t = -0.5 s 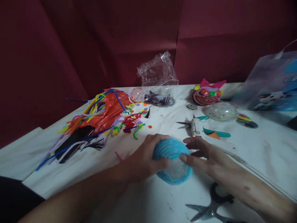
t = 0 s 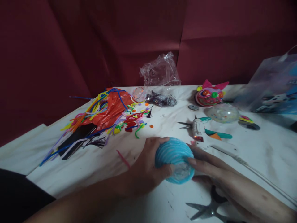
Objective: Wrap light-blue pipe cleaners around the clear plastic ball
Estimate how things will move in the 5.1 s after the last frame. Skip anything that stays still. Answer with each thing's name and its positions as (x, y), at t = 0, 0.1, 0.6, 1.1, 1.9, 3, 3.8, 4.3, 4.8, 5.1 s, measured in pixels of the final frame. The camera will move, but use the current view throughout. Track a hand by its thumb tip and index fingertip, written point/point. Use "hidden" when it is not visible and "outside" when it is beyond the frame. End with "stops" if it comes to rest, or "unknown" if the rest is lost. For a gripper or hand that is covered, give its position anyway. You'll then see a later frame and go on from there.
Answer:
clear plastic ball wrapped in light blue: (174, 160) (175, 160) (176, 158) (179, 162) (179, 159) (183, 159) (180, 157) (185, 162) (190, 160) (191, 159)
light-blue pipe cleaner: hidden hidden hidden hidden hidden hidden hidden (231, 172) (235, 183) (233, 183)
left hand: (175, 169)/(169, 141) (176, 168)/(169, 141) (176, 164)/(169, 140) (178, 164)/(171, 141) (161, 139)/(159, 132) (185, 168)/(180, 135) (182, 158)/(180, 135) (194, 173)/(191, 133) (197, 171)/(186, 131) (195, 169)/(186, 132)
right hand: (182, 162)/(179, 146) (185, 160)/(182, 146) (181, 152)/(176, 144) (184, 152)/(181, 139) (187, 147)/(183, 140) (186, 147)/(183, 140) (188, 142)/(187, 140) (202, 149)/(198, 132) (196, 153)/(192, 141) (196, 152)/(193, 141)

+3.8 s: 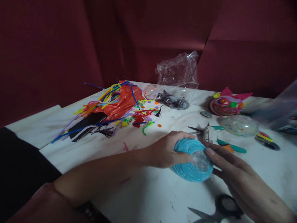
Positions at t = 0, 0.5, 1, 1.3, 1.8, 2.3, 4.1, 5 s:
clear plastic ball wrapped in light blue: (192, 160) (198, 166) (204, 165) (204, 164) (207, 164) (210, 167) (209, 166) (208, 165)
light-blue pipe cleaner: hidden (255, 186) (256, 198) (253, 197) (255, 198) (263, 205) hidden (245, 194)
left hand: (197, 161)/(195, 138) (209, 178)/(208, 138) (213, 177)/(202, 135) (210, 175)/(201, 136) (212, 183)/(206, 137) (211, 192)/(211, 143) (210, 172)/(222, 151) (209, 178)/(220, 155)
right hand: (206, 146)/(200, 144) (223, 156)/(217, 138) (213, 159)/(207, 146) (213, 158)/(207, 147) (214, 157)/(209, 148) (216, 157)/(210, 150) unknown

